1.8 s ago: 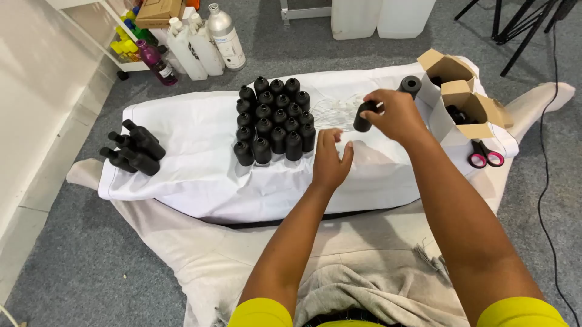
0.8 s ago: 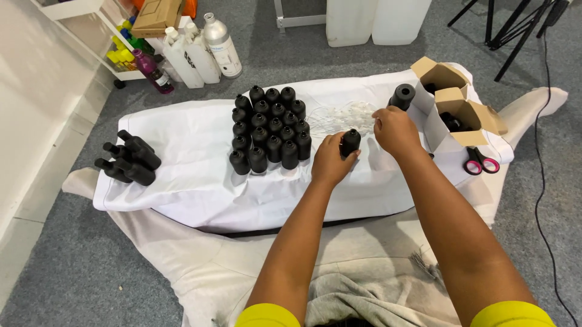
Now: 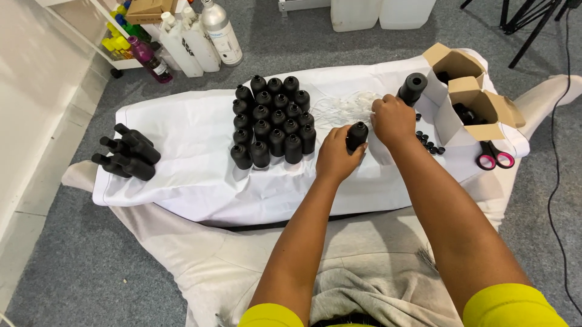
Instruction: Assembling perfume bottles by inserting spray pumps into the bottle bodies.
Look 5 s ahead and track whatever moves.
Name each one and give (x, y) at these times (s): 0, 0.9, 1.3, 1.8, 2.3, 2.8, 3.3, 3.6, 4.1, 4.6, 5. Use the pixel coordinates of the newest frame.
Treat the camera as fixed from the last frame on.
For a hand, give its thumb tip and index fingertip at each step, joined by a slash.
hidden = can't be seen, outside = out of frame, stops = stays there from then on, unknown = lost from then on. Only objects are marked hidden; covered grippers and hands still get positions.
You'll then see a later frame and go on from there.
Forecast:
white spray pump with dip tube: hidden (381, 96) (403, 82) (420, 71) (405, 74) (387, 87) (379, 91) (378, 92) (375, 94) stops
left hand: (362, 147)/(352, 129) (362, 147)/(351, 128) (362, 148)/(352, 130) (364, 142)/(355, 124) (369, 136)/(360, 113) (365, 133)/(361, 113) (366, 132)/(362, 116) (364, 133)/(359, 114) (365, 132)/(362, 116) (364, 132)/(360, 113) (361, 124)/(362, 111)
right hand: (377, 115)/(378, 111) (382, 100)/(381, 93) (405, 83)/(403, 78) (420, 68)/(422, 65) (407, 72)/(407, 65) (384, 86)/(384, 81) (378, 88)/(377, 85) (378, 88)/(377, 85) (375, 90)/(373, 88) (373, 93)/(369, 91) (374, 94)/(369, 93)

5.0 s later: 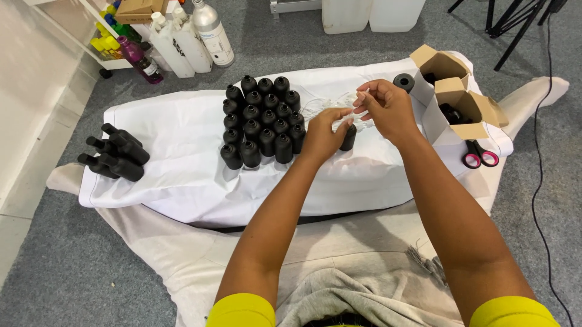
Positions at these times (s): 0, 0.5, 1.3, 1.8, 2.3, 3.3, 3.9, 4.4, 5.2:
white spray pump with dip tube: (362, 95) (362, 97) (360, 99) (358, 100) (363, 97) (357, 100) (356, 102) (352, 104) (350, 106)
right hand: (362, 93)/(357, 92) (361, 96)/(357, 94) (360, 100)/(356, 96) (358, 100)/(353, 98) (360, 96)/(357, 95) (357, 99)/(352, 96) (355, 101)/(353, 97) (351, 104)/(350, 98) (350, 107)/(349, 96)

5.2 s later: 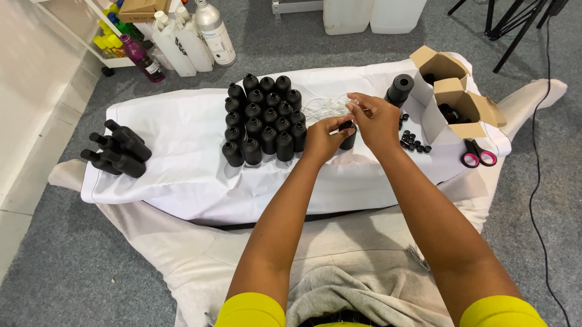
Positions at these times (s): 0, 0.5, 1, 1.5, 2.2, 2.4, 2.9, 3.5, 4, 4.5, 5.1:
white spray pump with dip tube: (352, 105) (350, 108) (351, 112) (354, 112) (353, 110) (353, 111) (352, 112) (351, 114) (350, 115) stops
right hand: (352, 107)/(351, 95) (351, 110)/(349, 101) (351, 113)/(351, 106) (355, 110)/(353, 105) (356, 109)/(353, 105) (356, 110)/(355, 106) (357, 111)/(354, 107) (355, 113)/(352, 110) (350, 115)/(346, 111) (354, 114)/(351, 110) (350, 118)/(347, 114)

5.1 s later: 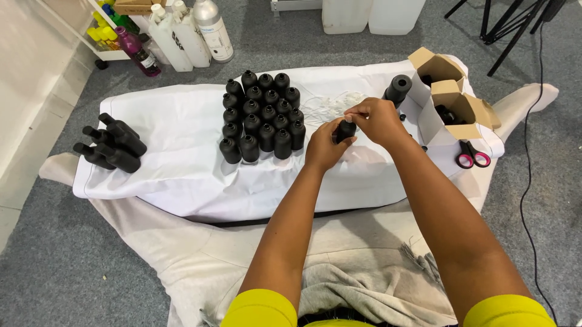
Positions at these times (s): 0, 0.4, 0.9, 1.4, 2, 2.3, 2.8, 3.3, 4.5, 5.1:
left hand: (354, 141)/(346, 120) (353, 141)/(347, 121) (352, 140)/(347, 121) (352, 140)/(347, 121) (353, 142)/(346, 122) (353, 142)/(346, 122) (356, 143)/(347, 124) (354, 142)/(351, 113) (353, 142)/(351, 109) (352, 142)/(352, 116)
right hand: (351, 117)/(348, 112) (350, 116)/(347, 112) (351, 121)/(349, 113) (351, 119)/(350, 113) (351, 122)/(351, 115) (348, 122)/(349, 115) (348, 125)/(348, 116) (349, 125)/(352, 117) (351, 124)/(354, 118) (349, 126)/(353, 123)

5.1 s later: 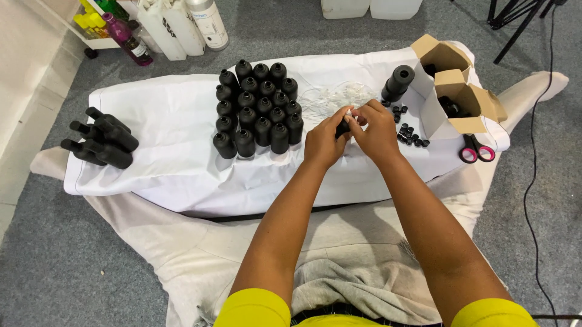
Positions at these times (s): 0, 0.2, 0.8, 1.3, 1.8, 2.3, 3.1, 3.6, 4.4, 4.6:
small black pump collar: hidden hidden hidden hidden hidden hidden (432, 41) (447, 21) (384, 68) (374, 89)
left hand: (350, 135)/(351, 107) (349, 134)/(349, 105) (350, 132)/(343, 96) (358, 128)/(337, 91) (420, 77)/(422, 43) (411, 76)/(419, 62) (404, 85)/(425, 60) (410, 86)/(428, 55) (359, 89)/(354, 74) (359, 121)/(347, 99)
right hand: (348, 118)/(352, 116) (346, 118)/(351, 114) (351, 116)/(352, 107) (374, 99)/(369, 93) (450, 32)/(451, 29) (427, 58)/(419, 50) (437, 50)/(424, 43) (442, 32)/(443, 22) (380, 67)/(373, 61) (362, 96)/(361, 90)

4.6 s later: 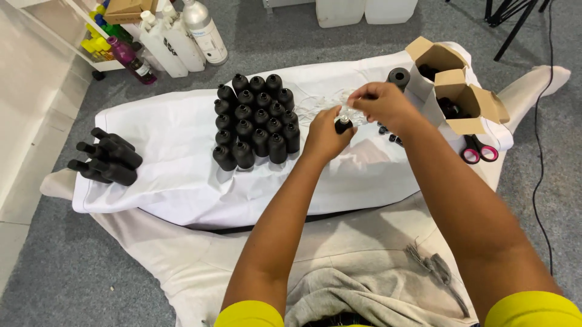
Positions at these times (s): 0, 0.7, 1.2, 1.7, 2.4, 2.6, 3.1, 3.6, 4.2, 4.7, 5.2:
small black pump collar: (367, 97) (357, 118) (360, 118) (357, 105) (354, 108) (355, 108) (346, 115) (340, 117) stops
left hand: (354, 130)/(342, 108) (351, 138)/(340, 118) (350, 137)/(344, 112) (347, 137)/(341, 116) (345, 136)/(340, 117) stops
right hand: (355, 105)/(354, 99) (346, 124)/(345, 117) (347, 124)/(345, 115) (362, 103)/(351, 94) (353, 117)/(345, 105) (356, 118)/(348, 105) (350, 123)/(345, 111) (343, 121)/(335, 115) (345, 125)/(341, 114) stops

